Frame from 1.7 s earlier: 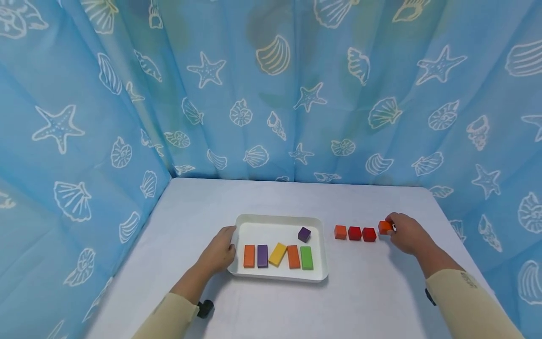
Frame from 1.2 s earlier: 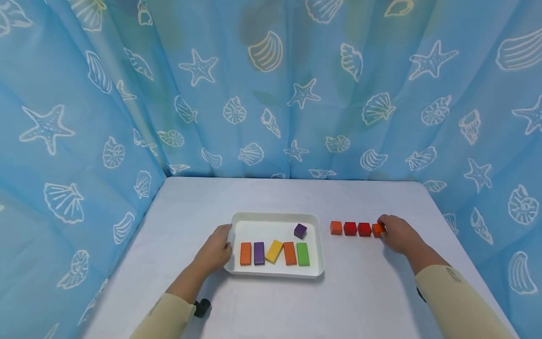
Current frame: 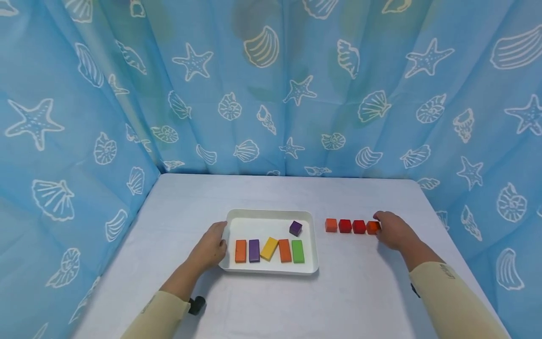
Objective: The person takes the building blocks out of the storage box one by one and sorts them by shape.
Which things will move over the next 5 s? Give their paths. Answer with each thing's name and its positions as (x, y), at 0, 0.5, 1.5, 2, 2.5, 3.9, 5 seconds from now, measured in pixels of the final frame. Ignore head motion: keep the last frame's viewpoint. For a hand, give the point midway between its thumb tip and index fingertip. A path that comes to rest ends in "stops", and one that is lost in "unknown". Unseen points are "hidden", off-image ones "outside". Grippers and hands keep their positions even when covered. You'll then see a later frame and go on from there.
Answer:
purple cube: (296, 228) (296, 228) (295, 228) (295, 227) (298, 222) (374, 215) (389, 228)
right hand: (375, 227) (363, 220) (298, 225) (297, 229) (299, 223) (372, 215) (390, 227)

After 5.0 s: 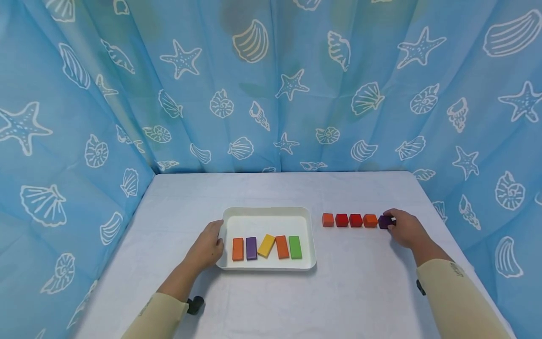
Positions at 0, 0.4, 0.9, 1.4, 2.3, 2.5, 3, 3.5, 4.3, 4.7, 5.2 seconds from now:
orange rectangular block: (238, 249) (238, 249) (238, 249) (238, 249) (238, 249) (238, 249) (238, 249) (238, 248) (238, 247) (243, 237) (286, 221)
right hand: (386, 220) (388, 219) (373, 212) (293, 211) (255, 225) (253, 229) (246, 245) (246, 248) (246, 245) (250, 235) (289, 221)

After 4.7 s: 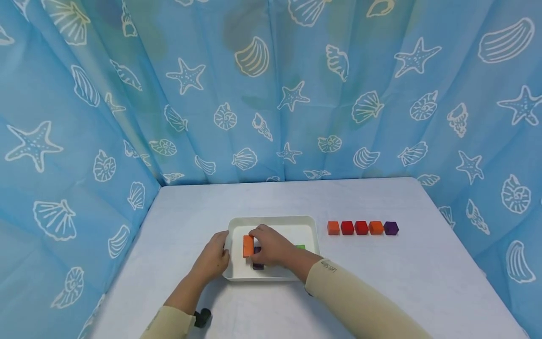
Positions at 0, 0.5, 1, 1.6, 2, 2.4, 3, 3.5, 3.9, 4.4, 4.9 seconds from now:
orange rectangular block: (248, 246) (290, 229) (324, 232) (336, 251) stops
purple rectangular block: (257, 261) (257, 261) (257, 261) (257, 261) (257, 261) (257, 261) (257, 261) (257, 261) (257, 257) (257, 253) (272, 244)
right hand: (255, 244) (293, 229) (326, 233) (339, 251) (337, 252) (336, 250) (300, 236) (267, 250) (265, 254) (265, 251) (277, 244)

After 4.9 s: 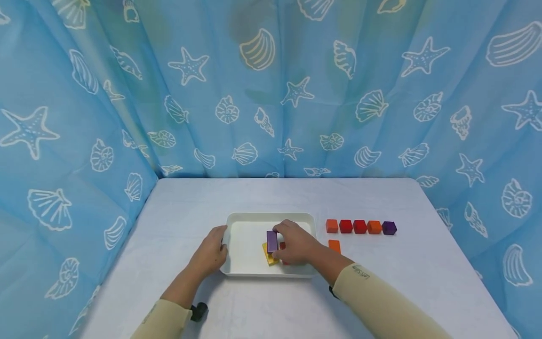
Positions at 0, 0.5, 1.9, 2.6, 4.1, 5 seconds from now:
purple rectangular block: (272, 241) (302, 228) (350, 250) stops
yellow rectangular block: (268, 255) (268, 255) (268, 255) (268, 255) (270, 253) (303, 236)
right hand: (276, 241) (306, 228) (351, 249) (345, 242) (276, 250) (306, 238)

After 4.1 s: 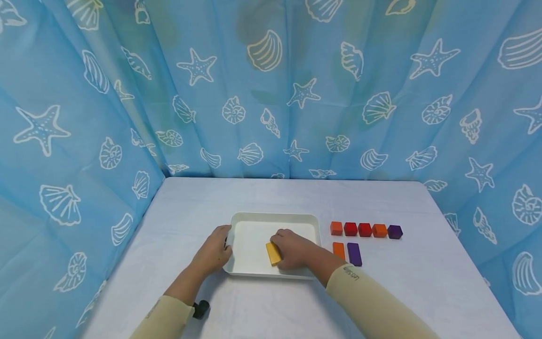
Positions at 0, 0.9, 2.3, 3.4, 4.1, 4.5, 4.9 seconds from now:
yellow rectangular block: (274, 253) (307, 238) (372, 256) stops
right hand: (280, 250) (310, 239) (371, 256) (346, 240) (300, 244) (294, 252) (293, 253)

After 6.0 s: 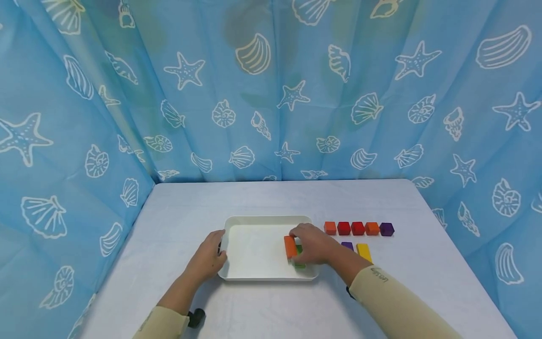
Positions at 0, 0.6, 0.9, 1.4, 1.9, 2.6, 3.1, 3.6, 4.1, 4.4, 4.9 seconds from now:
orange rectangular block: (290, 247) (301, 239) (307, 236) (322, 235) (331, 236) (341, 238) (353, 240) (369, 243) (378, 249) stops
right hand: (293, 247) (303, 240) (309, 236) (323, 235) (331, 236) (341, 238) (353, 241) (368, 245) (377, 250) stops

